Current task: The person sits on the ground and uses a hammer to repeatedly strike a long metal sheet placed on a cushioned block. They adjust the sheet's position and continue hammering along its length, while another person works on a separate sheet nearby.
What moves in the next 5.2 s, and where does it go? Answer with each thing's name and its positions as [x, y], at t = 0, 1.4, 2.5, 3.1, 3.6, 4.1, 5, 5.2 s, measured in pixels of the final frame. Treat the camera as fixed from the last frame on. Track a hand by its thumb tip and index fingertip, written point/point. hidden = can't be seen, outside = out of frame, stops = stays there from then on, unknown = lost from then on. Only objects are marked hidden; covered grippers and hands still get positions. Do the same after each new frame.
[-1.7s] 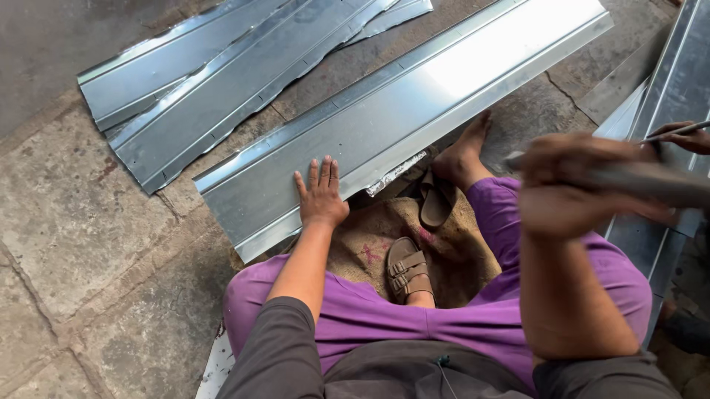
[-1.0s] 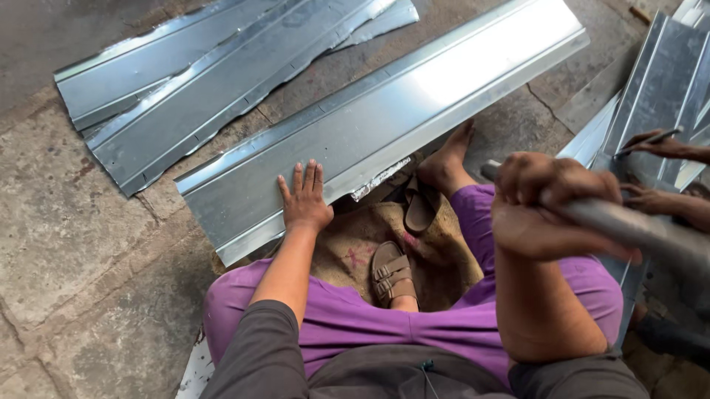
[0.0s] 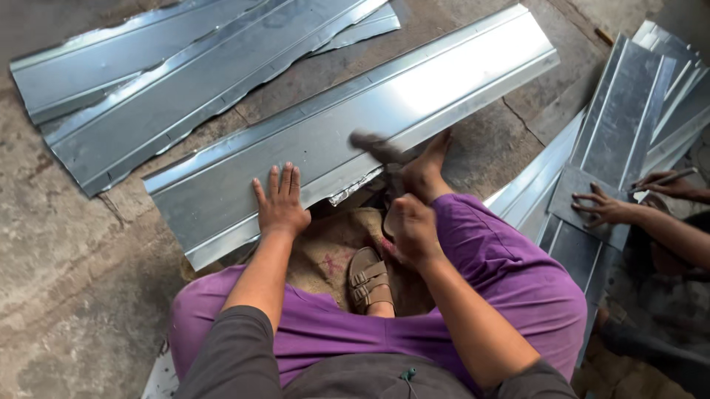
long galvanized metal sheet: [357, 129] [370, 130] [342, 142] [324, 148] [339, 150] [334, 149] [305, 151] [304, 148]
hammer: [392, 175] [374, 202] [369, 196] [358, 193] [411, 195] [397, 198] [385, 188] [555, 128]
left hand: [301, 209]/[295, 170] [302, 199]/[310, 174] [253, 204]/[262, 169] [284, 212]/[290, 176] [292, 208]/[317, 181] [283, 206]/[314, 178] [283, 197]/[308, 172] [285, 196]/[310, 172]
right hand: [403, 203]/[397, 216] [382, 222]/[389, 235] [377, 213]/[384, 226] [369, 212]/[375, 225] [413, 211]/[414, 226] [404, 218]/[409, 232] [397, 207]/[401, 225] [499, 203]/[478, 204]

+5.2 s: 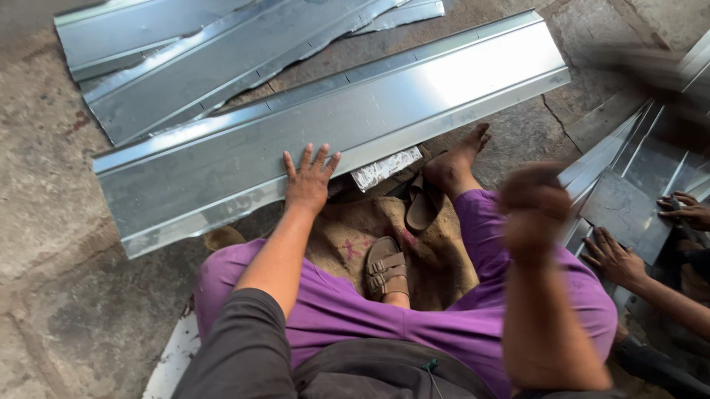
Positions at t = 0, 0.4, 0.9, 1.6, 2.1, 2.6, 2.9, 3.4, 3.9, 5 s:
hammer: [616, 122] [398, 176] [527, 206] [452, 178] [673, 179] [483, 120] [444, 171] [598, 251] [647, 215] [480, 133]
right hand: [543, 198]/[519, 198] [425, 191]/[422, 194] [469, 200]/[454, 188] [444, 191]/[441, 193] [626, 190]/[587, 182] [463, 169]/[462, 177] [427, 182]/[431, 180] [485, 202]/[471, 192] [590, 214]/[552, 179] [453, 189]/[454, 185]

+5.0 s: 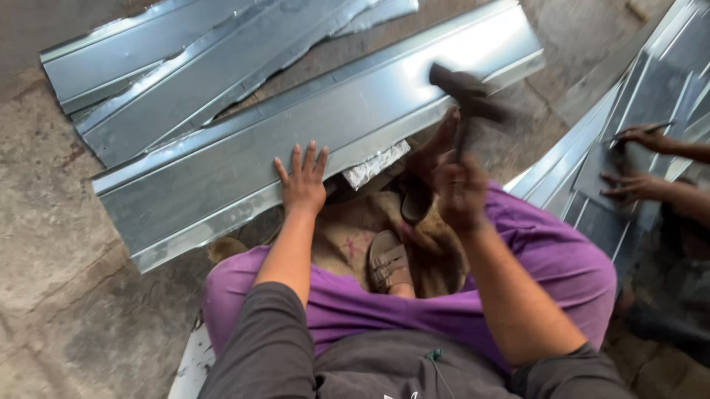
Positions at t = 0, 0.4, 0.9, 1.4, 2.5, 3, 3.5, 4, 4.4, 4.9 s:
long galvanized metal sheet: [326, 133] [331, 135] [335, 128] [331, 138] [270, 153] [267, 158] stops
hammer: [465, 122] [413, 160] [404, 180] [395, 179] [383, 167] [380, 167] [634, 150] [547, 101] [388, 188] [610, 217]
left hand: [317, 181]/[324, 151] [312, 183]/[324, 154] [313, 181]/[323, 150] [325, 183]/[324, 174] [210, 219]/[237, 215] [228, 205]/[250, 202] [263, 182]/[278, 188] stops
right hand: [445, 178]/[446, 174] [415, 193]/[416, 203] [403, 206]/[410, 209] [401, 200]/[412, 207] [393, 189]/[403, 198] [388, 190]/[396, 203] [586, 176]/[569, 156] [487, 163]/[476, 168] [404, 202]/[410, 200] [534, 176]/[516, 165]

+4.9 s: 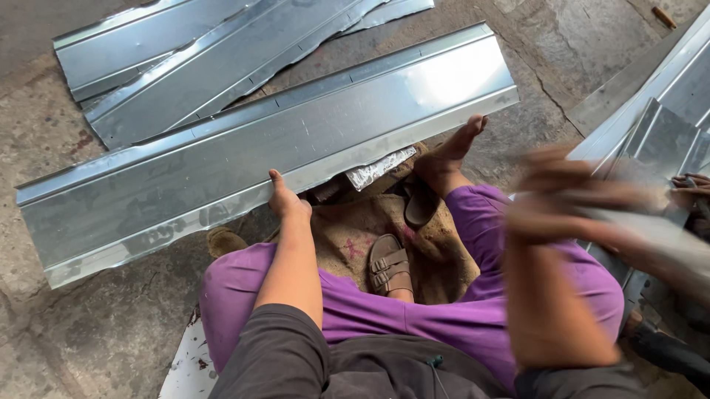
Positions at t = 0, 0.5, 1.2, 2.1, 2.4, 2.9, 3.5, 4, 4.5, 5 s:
long galvanized metal sheet: [275, 151] [268, 154] [269, 152] [257, 150] [263, 149] [249, 153] [251, 150] [253, 150] [248, 152] [245, 153]
hammer: [621, 227] [650, 186] [611, 206] [408, 143] [462, 188] [395, 173] [428, 174] [485, 182] [408, 172] [403, 169]
right hand: [548, 182]/[530, 170] [574, 198]/[549, 172] [515, 197]/[503, 181] [416, 183]/[420, 190] [424, 200]/[419, 194] [401, 197]/[405, 204] [409, 195]/[415, 197] [432, 190]/[433, 192] [413, 193]/[421, 200] [408, 198]/[419, 204]

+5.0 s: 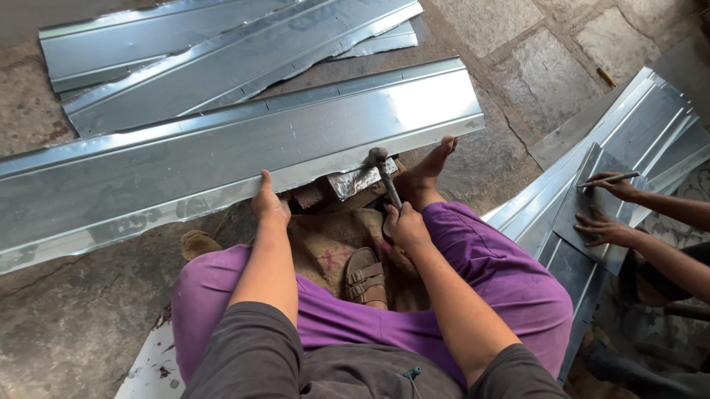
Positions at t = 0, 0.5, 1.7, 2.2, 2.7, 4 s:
long galvanized metal sheet: [233, 155] [226, 159] [204, 170] [200, 168] [200, 164] [194, 165]
hammer: [387, 181] [379, 180] [391, 164] [381, 161] [511, 104] [465, 122]
left hand: [265, 171]/[266, 174] [244, 188]/[239, 177] [171, 198]/[202, 209] [195, 204]/[216, 213] [276, 173]/[273, 182] [278, 170]/[275, 175]
right hand: [391, 209]/[400, 215] [390, 205]/[401, 211] [392, 190]/[402, 193] [382, 190]/[392, 194] [488, 124]/[484, 124] [444, 165]/[442, 168]

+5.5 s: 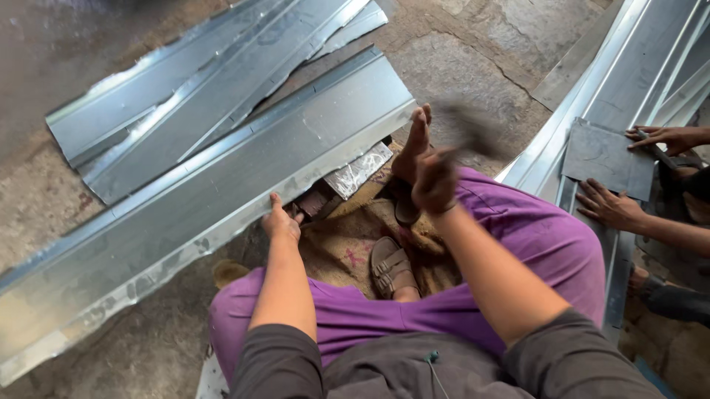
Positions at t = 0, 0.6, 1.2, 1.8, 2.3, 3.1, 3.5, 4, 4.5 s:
long galvanized metal sheet: [200, 208] [204, 204] [199, 210] [199, 205] [199, 208] [198, 207] [201, 208] [217, 212] [197, 243]
hammer: [460, 146] [438, 155] [385, 170] [390, 152] [386, 161] [382, 167] [379, 170] [411, 130] [382, 170]
left hand: [272, 191]/[274, 198] [278, 189]/[281, 195] [280, 192]/[281, 198] [281, 192]/[284, 198] [280, 192]/[287, 200] [268, 190]/[269, 185] [265, 194]/[266, 188] [245, 214]/[248, 208] [220, 246]/[221, 255]
right hand: [422, 160]/[423, 161] [414, 167]/[417, 167] [394, 186]/[400, 185] [395, 187]/[399, 186] [390, 191]/[398, 190] [392, 192]/[403, 195] [390, 195]/[402, 195] [419, 165]/[432, 158] [393, 200]/[404, 196]

